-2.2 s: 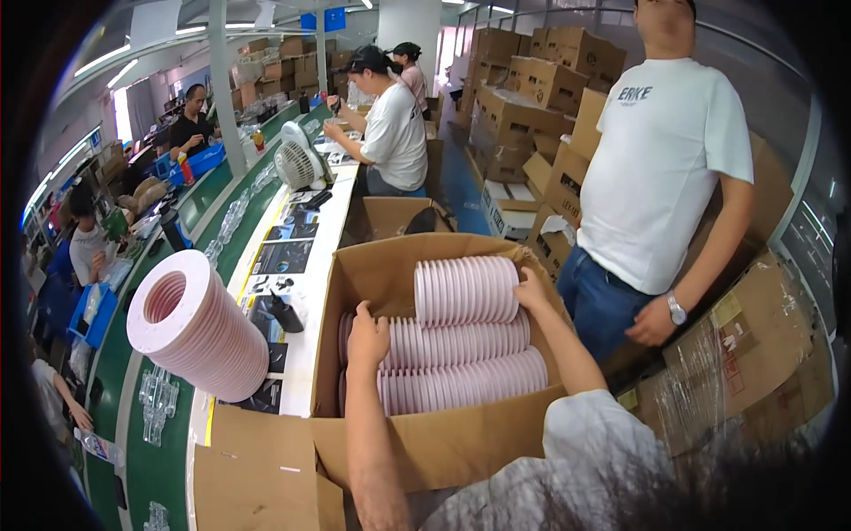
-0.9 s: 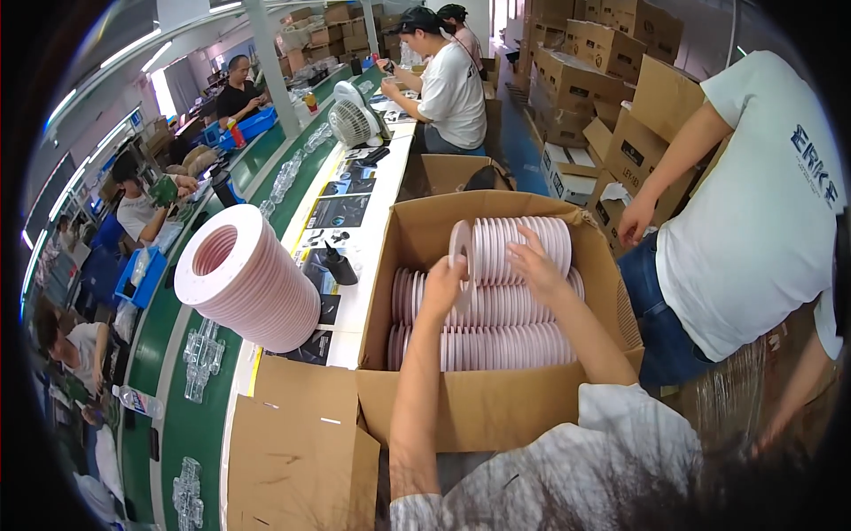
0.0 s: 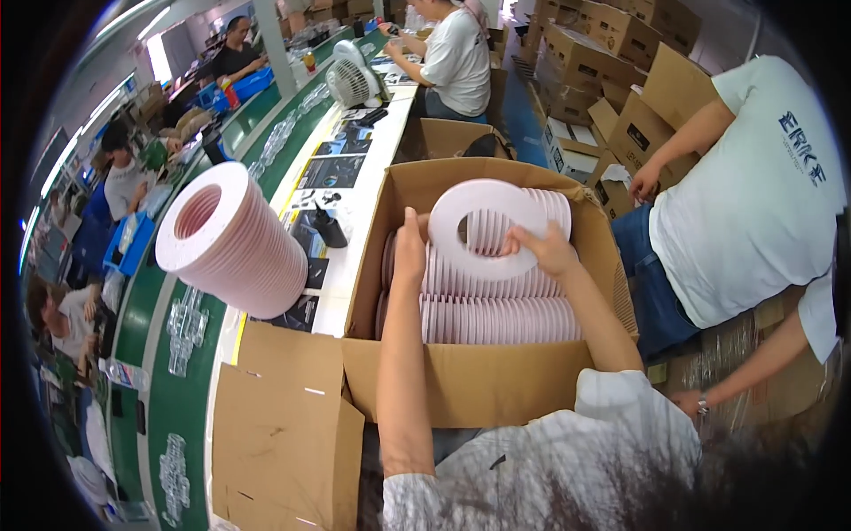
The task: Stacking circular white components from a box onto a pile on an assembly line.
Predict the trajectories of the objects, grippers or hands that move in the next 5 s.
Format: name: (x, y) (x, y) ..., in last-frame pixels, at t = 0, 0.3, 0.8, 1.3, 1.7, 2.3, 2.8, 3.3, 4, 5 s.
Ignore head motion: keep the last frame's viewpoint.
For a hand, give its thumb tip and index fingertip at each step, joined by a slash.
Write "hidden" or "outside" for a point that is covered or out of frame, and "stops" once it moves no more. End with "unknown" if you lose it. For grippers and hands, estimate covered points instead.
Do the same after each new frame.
pale pink-white plastic ring: (488, 230) (462, 253) (485, 315) (443, 234) (384, 112) (193, 199) (204, 214) (202, 203) stops
left hand: (406, 211)/(436, 222) (392, 218)/(405, 217) (417, 220)/(420, 219) (423, 234)/(385, 217) (391, 215)/(376, 207) (403, 217)/(400, 209) (408, 216)/(402, 207) (405, 223)/(402, 218) (184, 281)/(191, 252) (173, 257)/(182, 230)
right hand: (516, 234)/(506, 233) (505, 273)/(499, 269) (509, 301)/(502, 296) (461, 219)/(453, 189) (403, 80)/(388, 48) (221, 172)/(219, 149) (226, 187)/(227, 173) (215, 167)/(227, 140) (273, 198)/(265, 189) (277, 176)/(259, 175)

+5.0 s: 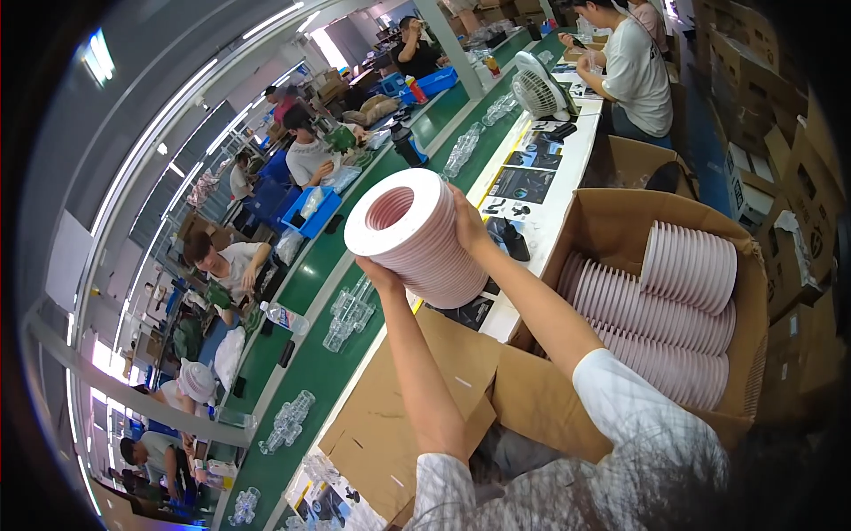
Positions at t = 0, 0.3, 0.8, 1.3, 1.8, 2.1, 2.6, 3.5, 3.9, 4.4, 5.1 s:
left hand: (356, 243)/(367, 221) (351, 243)/(363, 221) (343, 239)/(357, 217) (332, 235)/(353, 210) (331, 229)/(348, 208) (335, 254)/(343, 237) (385, 271)/(399, 252) (394, 271)/(409, 252) (391, 272)/(405, 252) (372, 260)/(383, 236) (349, 264)/(350, 254)
right hand: (464, 189)/(446, 183) (455, 188)/(440, 183) (452, 175)/(434, 178) (454, 161)/(432, 165) (436, 161)/(417, 162) (461, 184)/(450, 171) (477, 219)/(466, 221) (484, 222)/(469, 221) (482, 220)/(466, 213) (484, 214)/(470, 205) (468, 223)/(457, 216)

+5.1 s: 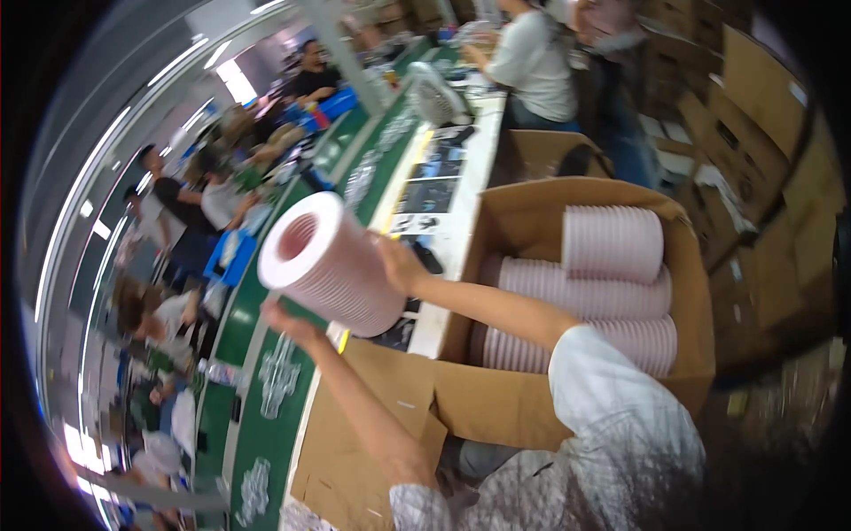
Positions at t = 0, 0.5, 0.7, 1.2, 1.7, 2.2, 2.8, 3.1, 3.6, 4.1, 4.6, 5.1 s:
pale pink-white plastic ring: hidden (656, 244) (662, 249) (669, 251) (620, 296) (587, 263) (590, 337) (582, 325) (592, 336) (564, 258) (496, 142) (294, 217)
left hand: (272, 305)/(271, 294) (589, 285)/(584, 270) (552, 272)/(545, 276) (542, 279)/(540, 273) (594, 282)/(586, 235) (543, 252)/(517, 214) (525, 236)/(513, 220) (524, 232)/(517, 221) (541, 251)/(534, 242) (545, 248)/(525, 227) (509, 229)/(485, 219) (518, 234)/(497, 224)
right hand: (380, 243)/(369, 236) (623, 258)/(596, 255) (661, 252)/(662, 242) (681, 242)/(679, 239) (646, 271)/(642, 268) (609, 284)/(612, 282) (631, 332)/(626, 330) (615, 327)/(607, 324) (626, 329)/(620, 327) (586, 243)/(584, 235) (516, 112)/(517, 87) (318, 189)/(334, 171)

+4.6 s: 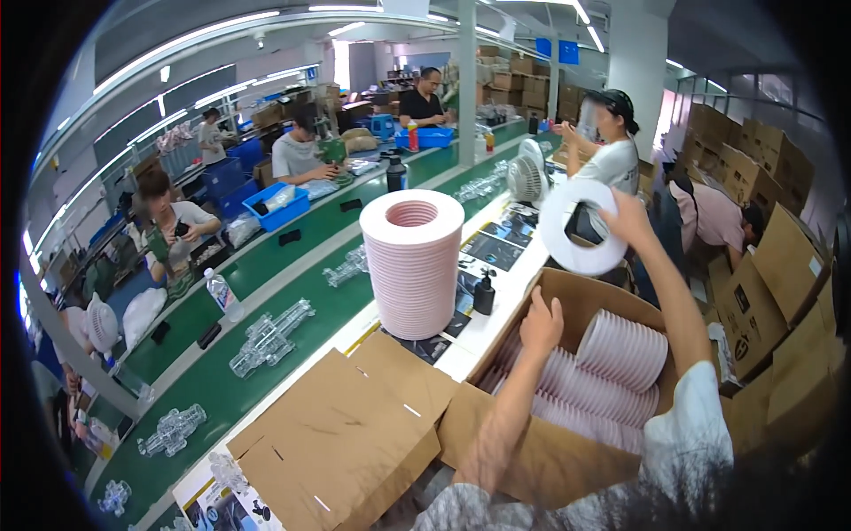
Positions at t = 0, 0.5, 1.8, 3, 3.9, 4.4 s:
pale pink-white plastic ring: (585, 227) (414, 200) (432, 203) (417, 213) stops
pale pink-white plastic ring: hidden hidden hidden (653, 370) (575, 354) hidden
left hand: (555, 301)/(537, 287) (557, 310)/(541, 296) (562, 318)/(548, 304) (558, 345)/(554, 340) (568, 326)/(571, 342) (541, 350)/(535, 347)
right hand: (599, 214)/(606, 197) (429, 194)/(444, 188) (443, 197)/(460, 191) (666, 358)/(672, 356) (602, 354)/(621, 339) (579, 348)/(587, 320)

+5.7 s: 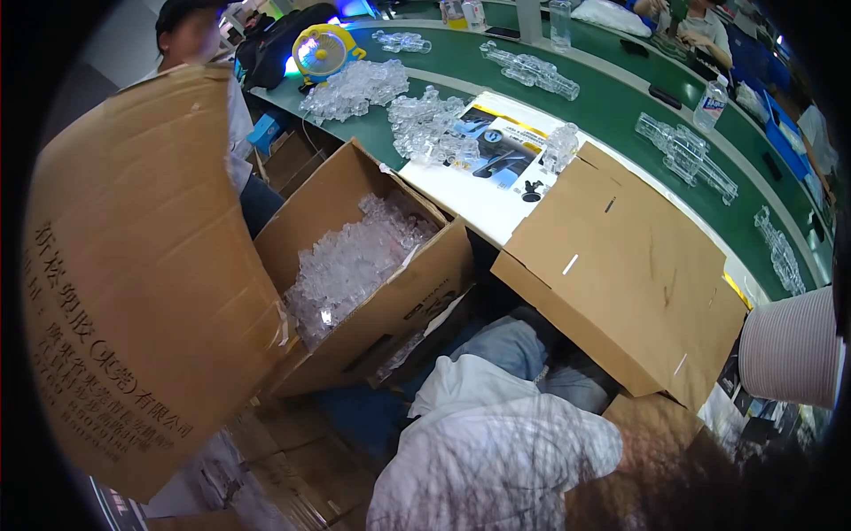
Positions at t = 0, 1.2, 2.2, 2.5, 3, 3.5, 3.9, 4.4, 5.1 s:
pale pink-white plastic ring: hidden hidden outside outside (669, 530) hidden hidden hidden hidden
left hand: (694, 515)/(693, 504) (716, 517)/(713, 509) (706, 514)/(706, 506) (707, 512)/(709, 504) (682, 516)/(704, 505) (734, 497)/(740, 489) (715, 505)/(726, 494) (692, 500)/(694, 491) (681, 504)/(691, 499)
right hand: (675, 478)/(693, 469) (651, 506)/(661, 500) outside outside outside unknown

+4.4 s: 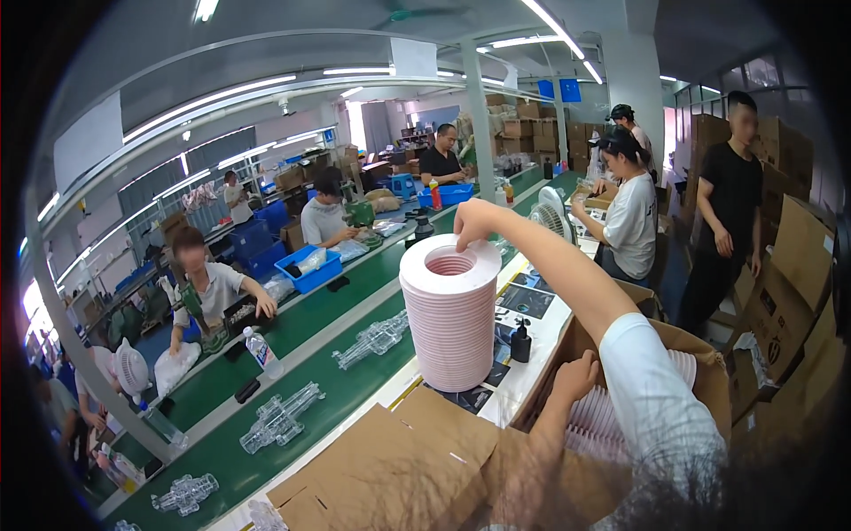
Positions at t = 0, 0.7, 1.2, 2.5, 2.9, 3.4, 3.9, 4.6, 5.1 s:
pale pink-white plastic ring: hidden hidden hidden (618, 345) (610, 390) (634, 359) (617, 409) (603, 431) (596, 384)
left hand: (590, 373)/(583, 374) (596, 382)/(591, 372) (589, 374)/(584, 374) (582, 353)/(577, 345) (595, 380)/(588, 352) (604, 367)/(600, 337) (585, 358)/(578, 337) (598, 368)/(590, 347) (583, 376)/(571, 365)
right hand: (460, 251)/(463, 239) (461, 258)/(465, 245) (558, 279)/(556, 269) (637, 335)/(636, 330) (639, 379)/(634, 382) (640, 385)/(637, 376) (626, 441)/(618, 435) (630, 437)/(626, 430) (615, 373)/(618, 344)

